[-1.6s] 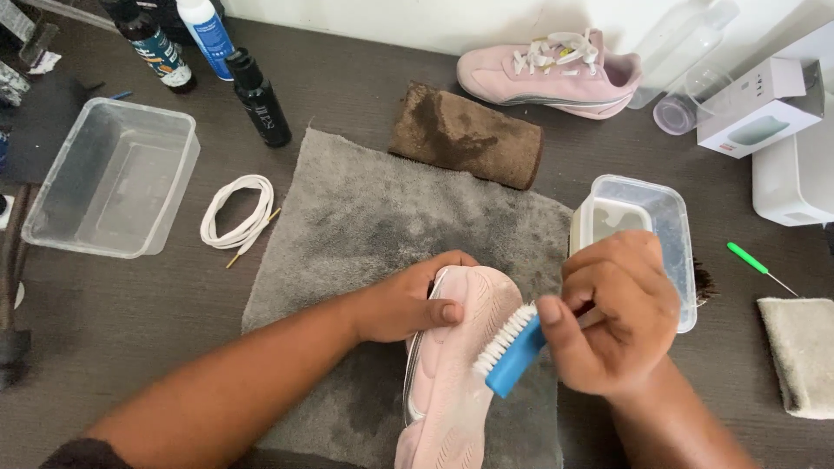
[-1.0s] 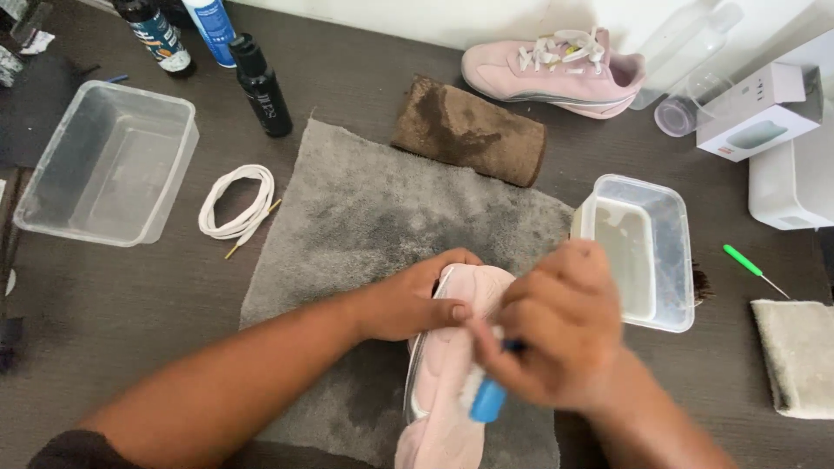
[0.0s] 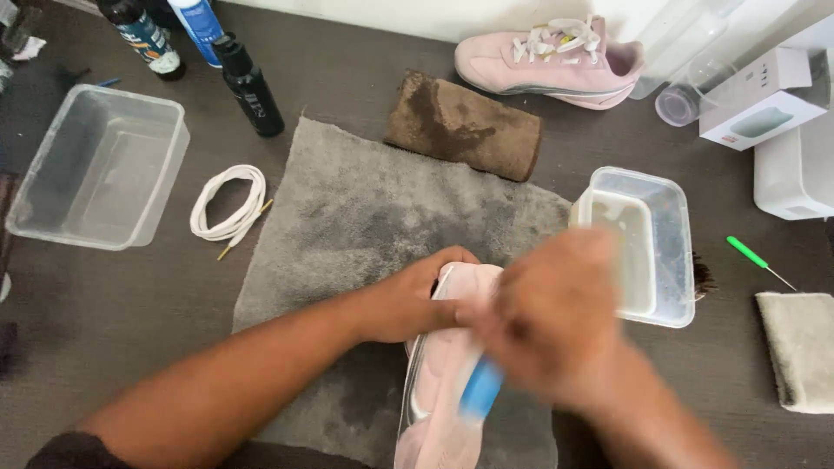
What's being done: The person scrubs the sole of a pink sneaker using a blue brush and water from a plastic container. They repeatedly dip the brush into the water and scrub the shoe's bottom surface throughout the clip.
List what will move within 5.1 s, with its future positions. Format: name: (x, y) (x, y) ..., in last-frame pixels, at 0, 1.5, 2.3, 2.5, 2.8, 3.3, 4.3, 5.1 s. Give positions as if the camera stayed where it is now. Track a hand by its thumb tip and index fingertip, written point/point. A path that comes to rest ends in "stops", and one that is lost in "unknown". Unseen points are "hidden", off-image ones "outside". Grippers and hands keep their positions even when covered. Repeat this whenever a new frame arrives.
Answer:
unlaced pink sneaker: (440, 380) (441, 379) (428, 383) (452, 387) (431, 379) (453, 383) (416, 374) (417, 365)
blue scrub brush: (483, 382) (489, 380) (465, 432) (529, 351) (476, 440) (523, 317) (485, 323) (441, 439)
left hand: (472, 315)/(476, 284) (468, 321)/(478, 285) (455, 326)/(477, 288) (459, 329)/(481, 290) (452, 320)/(482, 288) (466, 318)/(477, 287) (461, 320)/(474, 291) (458, 317)/(474, 289)
right hand: (473, 300)/(513, 319) (468, 310)/(513, 323) (457, 338)/(524, 303) (514, 289)/(546, 304) (449, 356)/(492, 362) (503, 258)/(539, 271) (449, 366)/(453, 391) (423, 351)/(471, 360)

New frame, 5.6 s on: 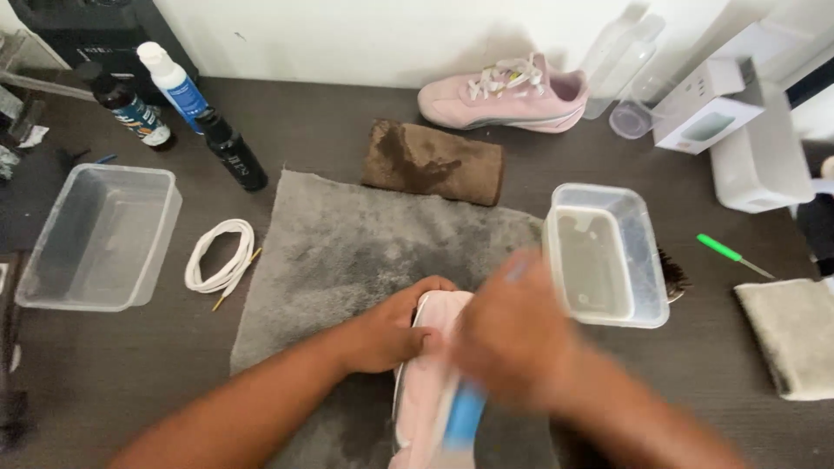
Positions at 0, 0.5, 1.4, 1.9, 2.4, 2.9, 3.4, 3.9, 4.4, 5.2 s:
unlaced pink sneaker: (422, 401) (443, 403) (425, 400) (426, 404) (438, 404) (437, 405) (414, 407) (418, 409) (437, 409) (432, 408)
blue scrub brush: (464, 408) (511, 322) (481, 444) (512, 344) (506, 378) (509, 363) (490, 337) outside (479, 408) (462, 422)
right hand: (457, 338)/(481, 361) (480, 270)/(532, 296) (470, 366)/(494, 364) (455, 427)/(503, 404) (494, 341)/(528, 328) (498, 300)/(534, 315) (447, 412)/(486, 415) (431, 409)/(475, 412) (466, 357)/(499, 361) (454, 361)/(491, 381)

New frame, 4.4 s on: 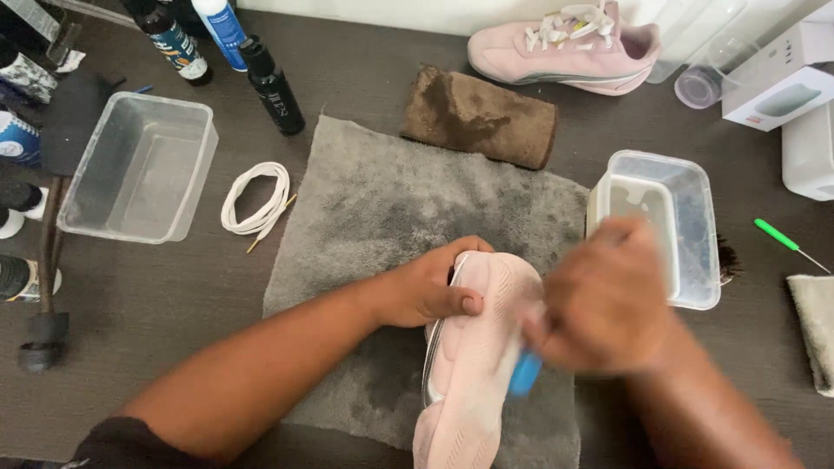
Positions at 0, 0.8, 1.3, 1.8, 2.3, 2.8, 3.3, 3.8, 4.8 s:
unlaced pink sneaker: (470, 367) (466, 366) (471, 369) (462, 365) (445, 362) (457, 358) (468, 365) (472, 365) (450, 362)
blue scrub brush: (525, 369) (510, 380) (531, 331) (492, 405) (477, 438) (498, 412) (515, 351) (542, 302) (474, 386)
right hand: (517, 317)/(549, 324) (506, 319)/(542, 343) (522, 272)/(565, 293) (486, 337)/(521, 343) (446, 375)/(506, 386) (471, 349)/(510, 352) (501, 279)/(540, 306) (534, 234)/(573, 263) (460, 291)/(510, 310)

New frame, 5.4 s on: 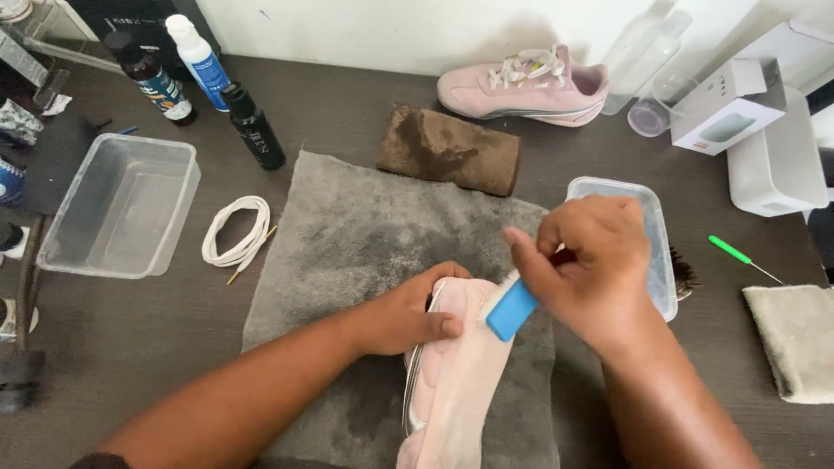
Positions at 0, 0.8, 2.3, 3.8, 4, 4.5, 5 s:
unlaced pink sneaker: (448, 388) (451, 387) (437, 387) (441, 386) (445, 389) (448, 389) (444, 364)
blue scrub brush: (515, 305) (518, 305) (491, 392) (485, 451) (525, 370) stops
left hand: (460, 327)/(467, 297) (450, 332)/(470, 294) (424, 342)/(471, 292) (423, 342)/(470, 295) (430, 341)/(471, 296) (441, 339)/(471, 297) (435, 297)/(466, 267)
right hand: (494, 242)/(542, 281) (495, 243)/(542, 279) (470, 323)/(512, 340) (480, 405)/(519, 389) (521, 349)/(551, 335) (521, 354)/(551, 332) (520, 347)/(553, 327)

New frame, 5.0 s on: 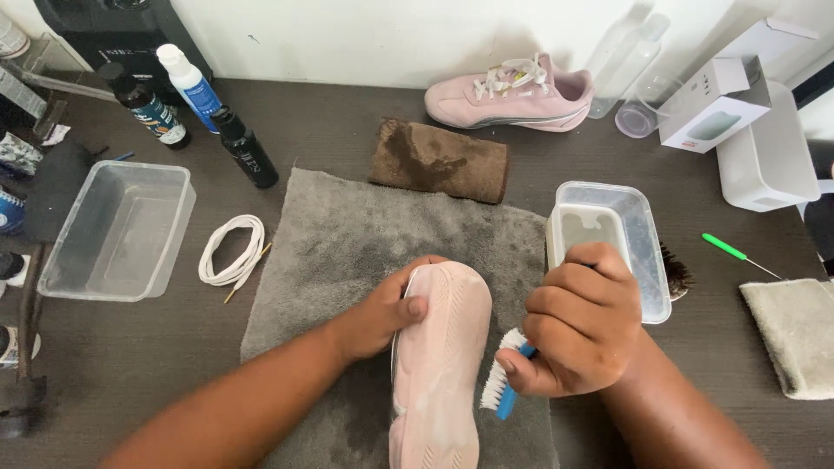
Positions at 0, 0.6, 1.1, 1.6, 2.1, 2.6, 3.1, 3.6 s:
blue scrub brush: (506, 378) (495, 325) (484, 290) (484, 330) (499, 305) (485, 319) (439, 435) (455, 397)
right hand: (503, 356)/(538, 334) (497, 287)/(528, 299) (497, 317)/(488, 272) (497, 353)/(495, 310) (499, 338)/(507, 298) (493, 352)/(499, 320) (464, 431)/(452, 394) (477, 406)/(467, 379)

